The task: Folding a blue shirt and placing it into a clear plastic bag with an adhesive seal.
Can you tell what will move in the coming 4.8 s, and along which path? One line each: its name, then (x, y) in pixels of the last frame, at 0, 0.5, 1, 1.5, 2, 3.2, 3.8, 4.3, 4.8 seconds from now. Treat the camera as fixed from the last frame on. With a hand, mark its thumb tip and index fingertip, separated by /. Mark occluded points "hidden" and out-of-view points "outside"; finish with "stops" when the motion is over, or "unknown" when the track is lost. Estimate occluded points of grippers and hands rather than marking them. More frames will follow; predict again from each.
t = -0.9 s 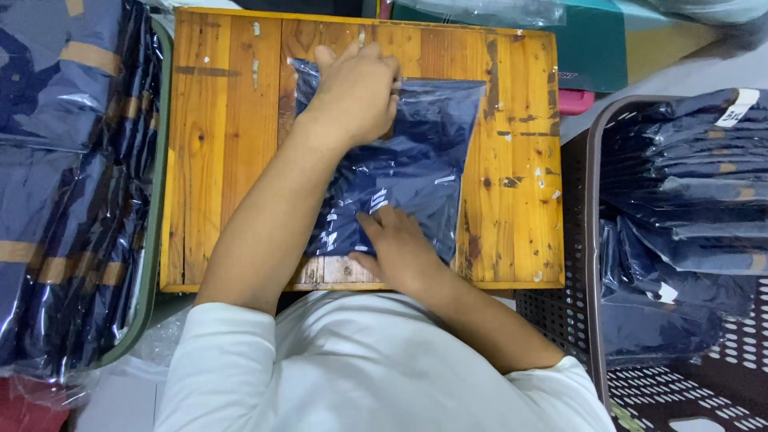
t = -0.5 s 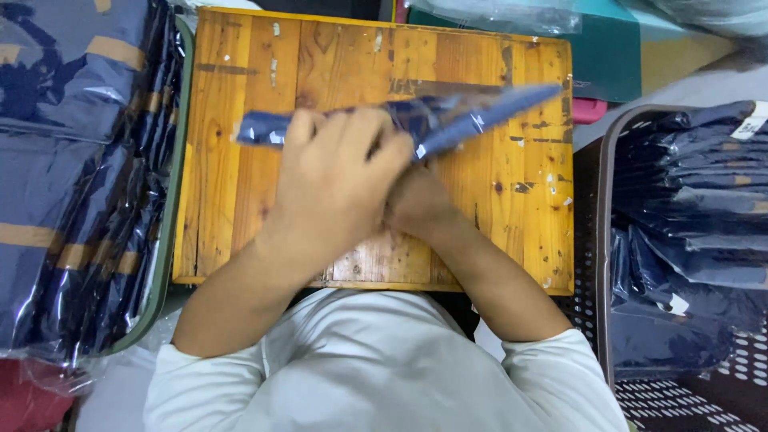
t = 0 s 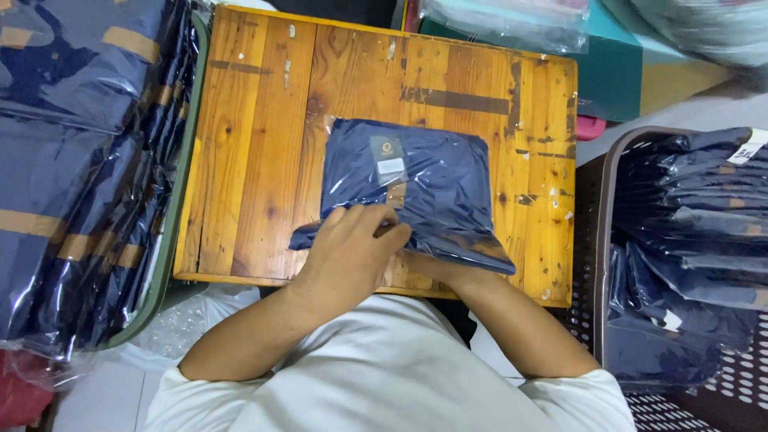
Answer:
folded navy shirt in clear plastic bag: (408, 198) (390, 155) (405, 181) (404, 182) (400, 177) (37, 38) (45, 36) stops
left hand: (396, 243)/(406, 234) (362, 184)/(369, 161) (408, 275)/(415, 230) (336, 197)/(317, 174) (331, 185)/(323, 178) outside (1, 87)/outside (18, 101)/outside (277, 198)/(258, 150)
right hand: (376, 227)/(381, 180) (415, 204)/(416, 180) (485, 201)/(487, 181) (472, 190)/(476, 181) (471, 176)/(476, 168) outside (19, 84)/(27, 21) (30, 81)/(28, 16) (297, 169)/(299, 126)

